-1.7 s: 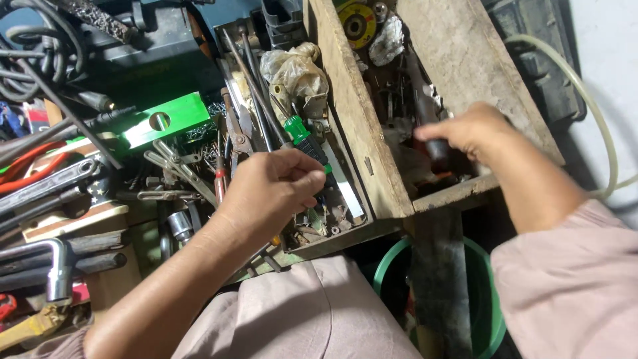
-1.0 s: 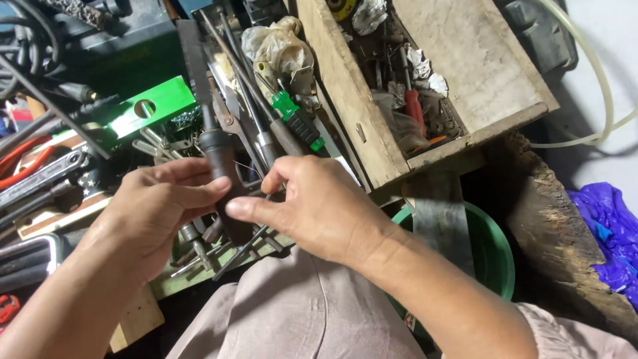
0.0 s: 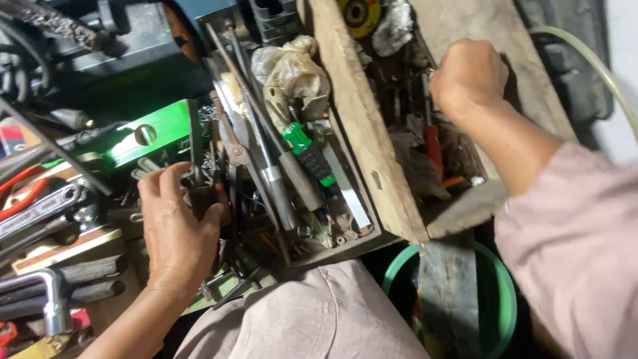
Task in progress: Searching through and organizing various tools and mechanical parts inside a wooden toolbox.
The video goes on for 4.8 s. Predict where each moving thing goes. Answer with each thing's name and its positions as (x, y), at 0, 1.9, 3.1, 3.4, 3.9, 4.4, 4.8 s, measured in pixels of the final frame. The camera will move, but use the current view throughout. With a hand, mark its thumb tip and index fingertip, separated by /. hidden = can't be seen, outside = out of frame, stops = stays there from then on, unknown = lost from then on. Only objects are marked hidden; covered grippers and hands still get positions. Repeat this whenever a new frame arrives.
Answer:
chisel with dark wooden handle: (199, 184) (216, 204) stops
hacksaw blade: hidden (223, 104) (237, 149) (237, 150) (242, 139) (241, 139) (251, 123)
red-handled screwdriver: (431, 135) hidden (435, 90) (289, 134) (245, 189) (247, 204) (257, 180)
clear plastic bag with red print: (414, 165) (414, 165) (414, 165) (414, 165) (414, 165) (433, 132) (444, 75)
left hand: (217, 210)/(186, 165) (207, 213)/(215, 187) (239, 205)/(245, 202) (228, 188)/(267, 212) (233, 216)/(243, 203) (258, 179)/(258, 169) (271, 138)/(271, 134)
right hand: (443, 80)/(444, 78) outside (464, 102)/(460, 116) (286, 178)/(297, 188) (254, 183)/(265, 184) (421, 117)/(420, 100) (424, 150)/(425, 159)

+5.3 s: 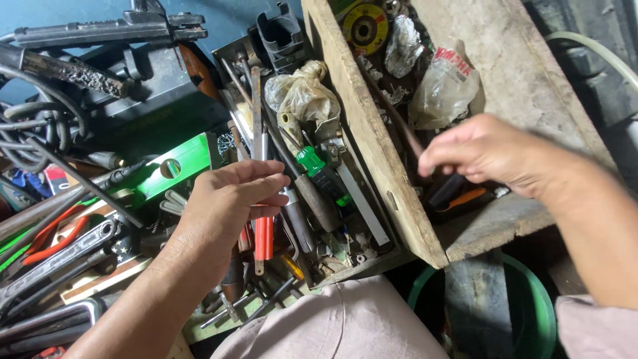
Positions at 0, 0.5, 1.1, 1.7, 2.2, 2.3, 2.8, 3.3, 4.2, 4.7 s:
hacksaw blade: (257, 155) (258, 173) (266, 174) stops
red-handled screwdriver: (264, 219) (268, 252) (266, 216) stops
long rusty file: (399, 125) (422, 116) (273, 171) (294, 180) stops
ASB bearings box: hidden hidden hidden hidden (370, 7) (338, 18) (197, 185) (145, 250) (157, 264) (219, 278)
left hand: (279, 174)/(283, 172) (291, 217)/(299, 221) (275, 232)/(274, 222) (267, 187)/(274, 186) (271, 104)/(286, 81) (265, 76)/(279, 26) (201, 244)/(160, 108) (158, 313)/(110, 199) (173, 296)/(140, 249) (232, 293)/(209, 254)
right hand: (428, 161)/(427, 170) (482, 256)/(448, 240) (292, 246)/(315, 247) (376, 39)/(385, 44) (396, 28)/outside (363, 68)/(372, 25) (236, 276)/(197, 121) (195, 312)/(132, 180) (197, 268)/(182, 232) (226, 293)/(241, 274)

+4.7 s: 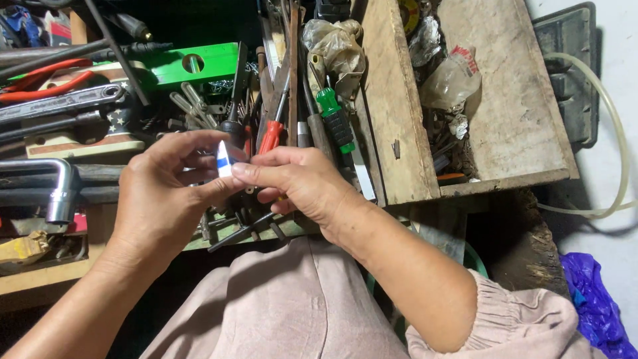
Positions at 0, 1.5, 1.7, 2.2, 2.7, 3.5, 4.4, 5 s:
clear plastic bag with red print: (452, 80) (452, 80) (452, 80) (452, 80) (452, 80) (467, 157) (456, 120) (456, 120)
ASB bearings box: (229, 162) (191, 188) (182, 193) (167, 206) (178, 206) hidden hidden hidden
short round rusty file: hidden hidden hidden hidden hidden hidden (430, 84) (339, 40)
left hand: (237, 179)/(223, 140) (197, 209)/(172, 178) (190, 213)/(166, 184) (164, 223)/(152, 197) (164, 228)/(169, 196) (344, 77)/(364, 49) (323, 72)/(337, 49) (305, 100)/(307, 75)
right hand: (241, 168)/(245, 170) (263, 190)/(258, 181) (240, 203)/(236, 195) (253, 223)/(252, 219) (258, 210)/(258, 204) (450, 146)/(468, 141) (437, 75)/(434, 88) (367, 57)/(358, 88)

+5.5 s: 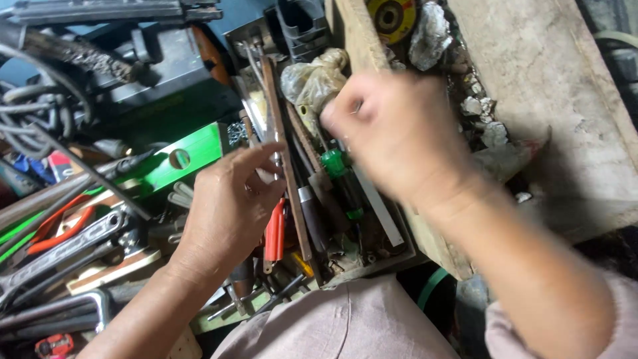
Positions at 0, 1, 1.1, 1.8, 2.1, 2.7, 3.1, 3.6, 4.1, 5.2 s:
short flat rusty file: hidden hidden (380, 20) outside outside (293, 151) (306, 146) stops
purple and silver foil scrap: hidden (377, 35) (396, 34) (427, 37) (463, 69) (424, 137) (432, 102) (393, 52) stops
scraper with gray and yellow handle: hidden (413, 118) (413, 118) (413, 118) (413, 118) (413, 118) (419, 118) (425, 118) (438, 76) (288, 174)
left hand: (281, 187)/(283, 149) (315, 80)/(318, 52) (319, 65)/(318, 43) outside outside (262, 103)/(240, 108) (268, 122)/(250, 130) (271, 155)/(261, 138) (296, 113)/(312, 133) (274, 131)/(277, 138)
right hand: (326, 113)/(335, 124) (404, 47)/(402, 44) (404, 49)/(409, 50) (430, 51)/(430, 44) (429, 80)/(423, 17) (452, 150)/(459, 150) (446, 124)/(446, 116) (439, 150)/(452, 154) (433, 78)/(440, 93) (453, 98)/(429, 62)

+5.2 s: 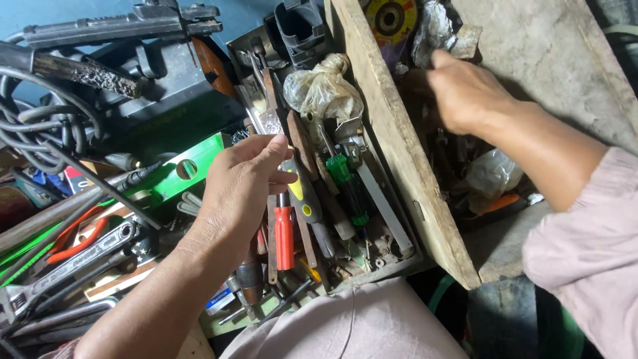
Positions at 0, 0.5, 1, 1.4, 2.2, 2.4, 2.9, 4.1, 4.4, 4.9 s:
cylindrical wooden handle: hidden hidden hidden (479, 64) (266, 152) (246, 175) stops
yellow grinding disc: (390, 19) (390, 19) (390, 19) (390, 19) (390, 19) (390, 19) outside (284, 158) (275, 154) (275, 154)
green and white card: hidden hidden hidden hidden hidden hidden hidden hidden outside (251, 118)
left hand: (279, 135)/(284, 142) (282, 142)/(289, 148) (295, 157)/(301, 163) (326, 137)/(328, 120) (266, 140)/(261, 144) (262, 150)/(233, 133) (259, 158)/(260, 153) (263, 177)/(259, 158) (301, 136)/(304, 133) (244, 181)/(263, 180)
right hand: (463, 98)/(438, 61) (459, 127)/(450, 121) (508, 153)/(489, 143) (489, 114)/(481, 86) (437, 53)/(436, 47) (434, 16)/(446, 9) outside unknown

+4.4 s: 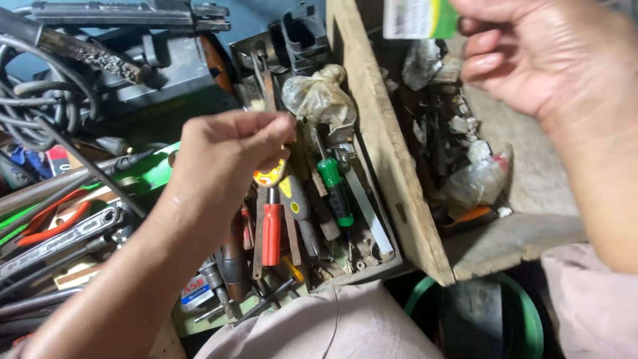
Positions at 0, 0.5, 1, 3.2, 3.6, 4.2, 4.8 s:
green and white card: (421, 17) (247, 90) (115, 207) hidden hidden hidden hidden
small metal ring part: hidden hidden (387, 58) hidden hidden outside (310, 62)
left hand: (286, 128)/(289, 128) (232, 148)/(248, 153) (121, 240)/(130, 235) unknown
right hand: outside/(482, 2) (301, 86)/(311, 83) (283, 194)/(290, 186) outside (66, 244)/(81, 241) (406, 13)/(427, 4) (300, 31)/(320, 24)

